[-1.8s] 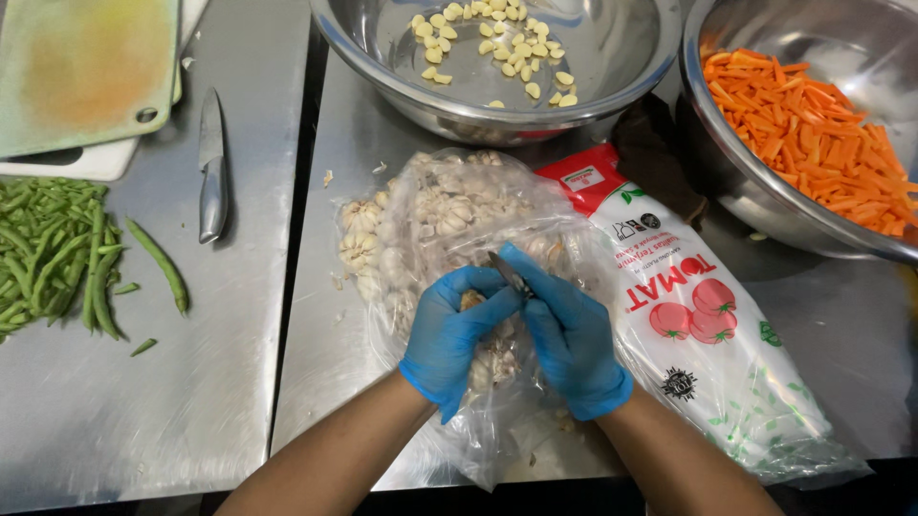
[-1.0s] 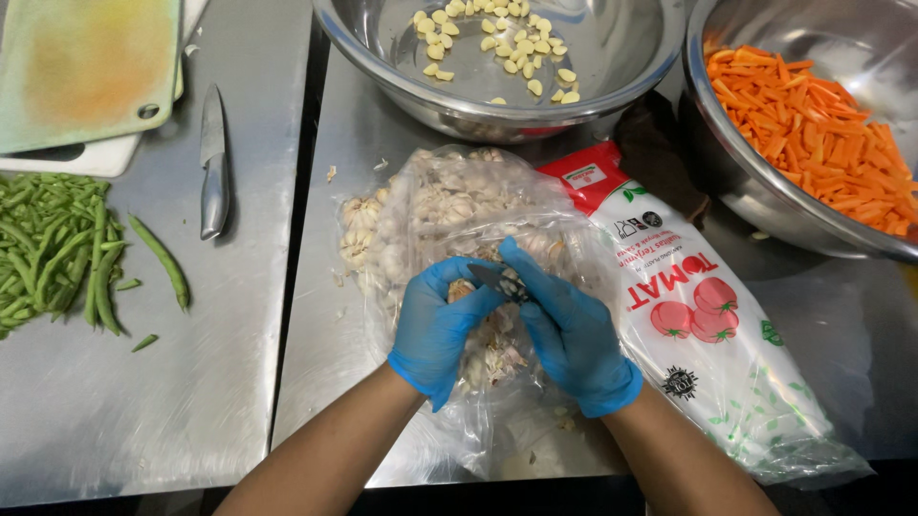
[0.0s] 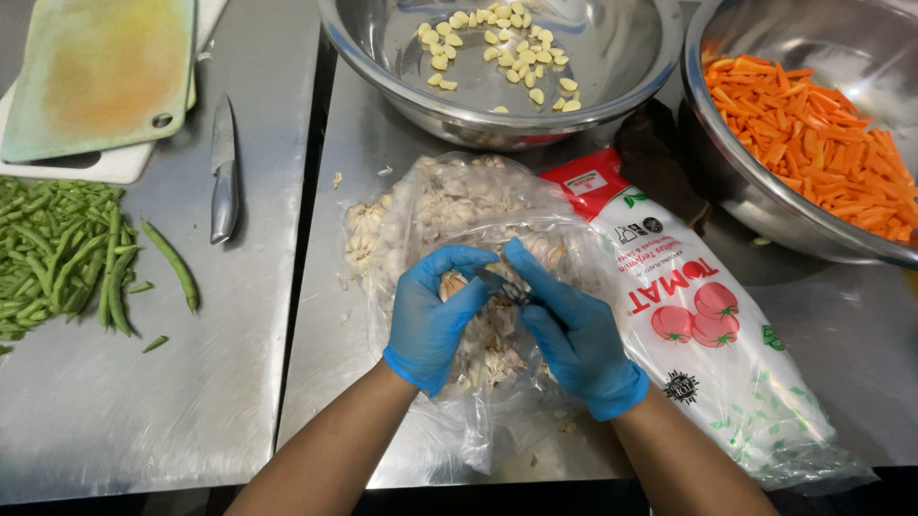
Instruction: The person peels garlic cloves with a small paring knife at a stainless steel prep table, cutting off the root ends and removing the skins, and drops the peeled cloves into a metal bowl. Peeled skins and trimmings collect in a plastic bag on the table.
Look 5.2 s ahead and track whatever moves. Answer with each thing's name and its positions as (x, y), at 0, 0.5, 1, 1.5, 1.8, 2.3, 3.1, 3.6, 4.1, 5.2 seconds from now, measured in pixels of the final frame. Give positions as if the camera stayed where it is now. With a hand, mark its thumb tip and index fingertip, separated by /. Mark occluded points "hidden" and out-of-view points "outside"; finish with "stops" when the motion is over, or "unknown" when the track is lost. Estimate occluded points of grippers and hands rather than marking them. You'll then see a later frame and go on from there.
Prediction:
small paring knife: (509, 290) (506, 289) (515, 278) (554, 260) (523, 269) (527, 325) (494, 303) (592, 234) (477, 270) (473, 285)
garlic clove: (492, 278) (493, 276) (502, 273) (495, 275) (489, 217) hidden hidden hidden hidden hidden
garlic clove: hidden hidden hidden hidden hidden hidden hidden (469, 229) (461, 230) (475, 268)
left hand: (482, 283)/(488, 261) (483, 285)/(492, 266) (490, 286)/(501, 265) (488, 277)/(501, 256) (476, 226)/(488, 200) (533, 192)/(498, 204) (429, 234)/(426, 209) (480, 248)/(476, 198) (451, 227)/(473, 210) (476, 275)/(492, 257)
right hand: (531, 309)/(524, 255) (529, 314)/(515, 266) (535, 304)/(521, 266) (562, 268)/(536, 277) (528, 288)/(518, 298) (540, 286)/(557, 238) (525, 311)/(546, 283) (589, 271)/(601, 278) (493, 276)/(489, 212) (493, 298)/(482, 236)

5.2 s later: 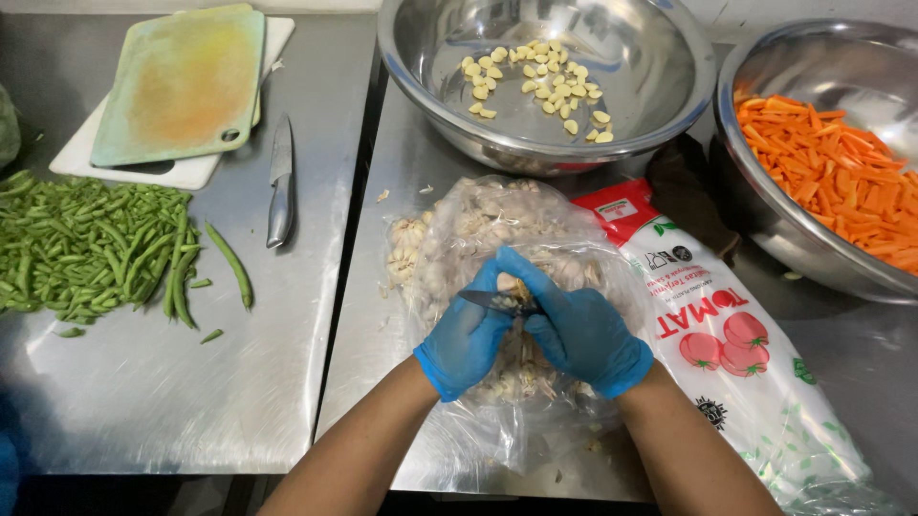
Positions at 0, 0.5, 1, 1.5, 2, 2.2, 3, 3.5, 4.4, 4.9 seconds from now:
small paring knife: (506, 302) (512, 309) (516, 304) (537, 277) (550, 269) (558, 272) (574, 260) (556, 263) (500, 301) (508, 281)
garlic clove: (511, 285) (529, 298) (490, 268) (513, 283) (520, 284) (522, 287) (537, 277) (529, 279) (510, 292) (494, 282)
left hand: (512, 292)/(527, 277) (524, 326)/(545, 300) (480, 267)/(498, 263) (521, 296)/(511, 270) (501, 275)/(507, 282) (503, 276)/(507, 281) (520, 283)/(507, 286) (513, 285)/(525, 282) (510, 304)/(525, 258) (510, 286)/(491, 264)
right hand: (525, 316)/(517, 257) (534, 321)/(526, 275) (498, 326)/(515, 268) (527, 301)/(527, 273) (525, 292)/(518, 283) (528, 296)/(520, 281) (531, 290)/(530, 272) (526, 289)/(529, 265) (529, 323)/(514, 280) (535, 307)/(516, 275)

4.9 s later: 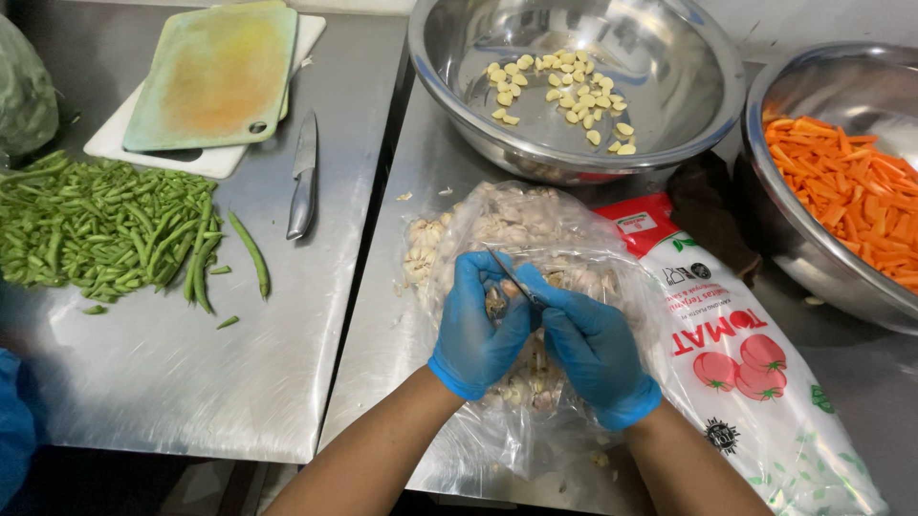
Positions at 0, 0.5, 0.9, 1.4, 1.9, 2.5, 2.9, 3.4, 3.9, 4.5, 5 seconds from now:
small paring knife: (522, 288) (530, 274) (533, 273) (523, 282) (529, 290) (527, 277) (546, 276) (524, 281) (527, 282) (533, 272) (520, 281)
garlic clove: (509, 288) (521, 286) (515, 271) (524, 275) (520, 280) (518, 275) (514, 269) (512, 269) (526, 273) stops
left hand: (525, 294)/(507, 270) (518, 283)/(531, 275) (513, 278)/(524, 264) (521, 287)/(531, 262) (519, 293)/(526, 272) (519, 289)/(522, 260) (509, 277)/(520, 253) (509, 277)/(521, 253) (519, 290)/(524, 261) (515, 284)/(519, 259) (508, 287)/(521, 266)
right hand: (548, 316)/(531, 283) (549, 302)/(531, 274) (555, 299)/(537, 272) (543, 310)/(544, 261) (546, 319)/(533, 275) (548, 309)/(534, 284) (558, 294)/(538, 267) (545, 305)/(553, 246) (540, 310)/(540, 255) (545, 304)/(542, 258) (537, 306)/(540, 261)

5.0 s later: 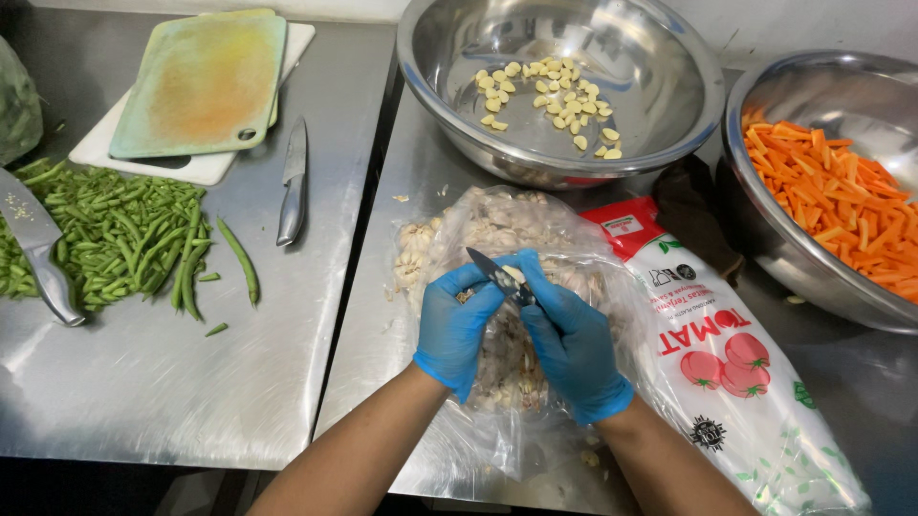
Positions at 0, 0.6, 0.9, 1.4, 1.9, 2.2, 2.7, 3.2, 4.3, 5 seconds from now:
small paring knife: (509, 284) (518, 279) (512, 283) (522, 276) (514, 280) (518, 277) (518, 281) (549, 272) (535, 260) (547, 270)
garlic clove: (511, 275) (506, 272) (510, 272) (509, 276) (509, 272) (510, 274) (503, 272) (493, 266) (444, 252) (626, 89)
left hand: (498, 291)/(510, 270) (502, 280)/(512, 258) (500, 284)/(516, 259) (504, 285)/(516, 265) (499, 281)/(513, 251) (502, 279)/(510, 248) (508, 286)/(515, 266) (493, 273)/(507, 251) (437, 228)/(473, 236) (517, 267)/(524, 261)
right hand: (526, 308)/(528, 265) (540, 309)/(532, 265) (531, 311)/(526, 270) (542, 303)/(530, 269) (530, 311)/(523, 267) (539, 306)/(524, 268) (541, 306)/(524, 277) (558, 288)/(546, 252) (529, 284)/(534, 250) (545, 291)/(550, 252)

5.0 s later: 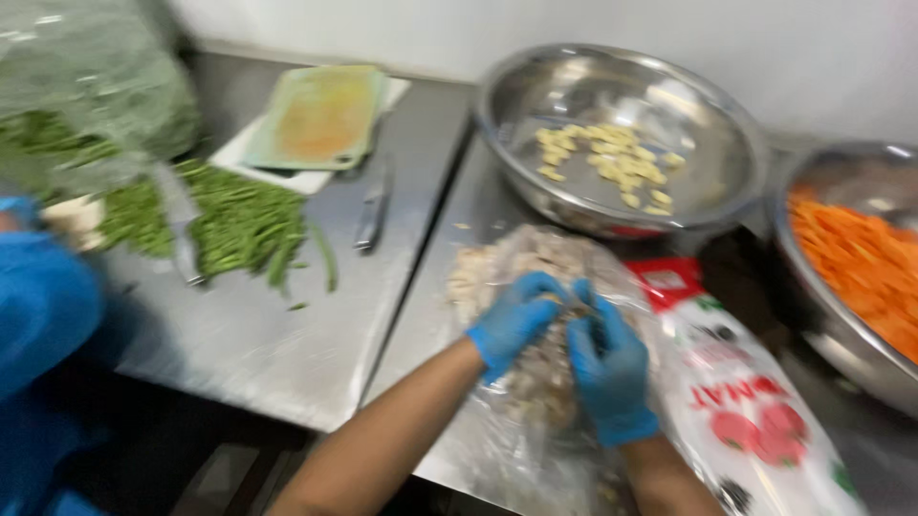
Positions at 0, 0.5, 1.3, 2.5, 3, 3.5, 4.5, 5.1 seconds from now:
small paring knife: (585, 311) (597, 309) (618, 305) (583, 335) (593, 336) (590, 335) (615, 305) (580, 300)
garlic clove: (555, 300) (580, 298) (589, 313) (596, 335) (600, 341) (598, 339) (579, 314) (572, 301)
left hand: (557, 305)/(565, 302) (580, 307)/(599, 295) (574, 316)/(589, 316) (578, 342)/(587, 334) (575, 340)/(600, 337) (587, 350)/(591, 356) (566, 311)/(584, 308) (565, 310)/(571, 295)
right hand: (581, 331)/(589, 295) (587, 322)/(589, 291) (590, 320)/(590, 302) (596, 347)/(592, 322) (601, 350)/(589, 327) (593, 347)/(590, 324) (624, 317)/(594, 325) (590, 324)/(589, 280)

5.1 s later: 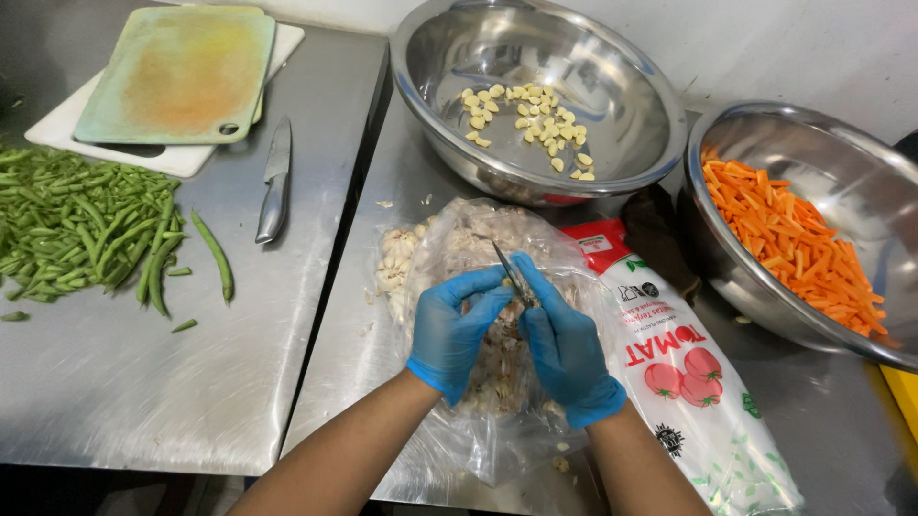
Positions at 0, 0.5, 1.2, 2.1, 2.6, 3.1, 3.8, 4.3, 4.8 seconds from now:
small paring knife: (518, 282) (509, 288) (512, 282) (516, 283) (506, 286) (522, 285) (505, 285) (532, 284) (500, 271)
garlic clove: (509, 284) (504, 288) (501, 279) (504, 281) (492, 276) (499, 282) (493, 279) (503, 299) (507, 301)
left hand: (503, 294)/(507, 276) (497, 294)/(507, 283) (496, 289)/(505, 272) (496, 290)/(504, 265) (493, 286)/(497, 277) (490, 283)/(501, 270) (498, 287)/(508, 290) (501, 310)/(521, 313) (514, 311)/(518, 286)
right hand: (529, 308)/(525, 260) (519, 309)/(513, 262) (525, 311)/(517, 263) (531, 307)/(518, 277) (519, 313)/(510, 273) (532, 305)/(511, 277) (517, 316)/(511, 270) (545, 306)/(524, 270) (525, 303)/(530, 258)

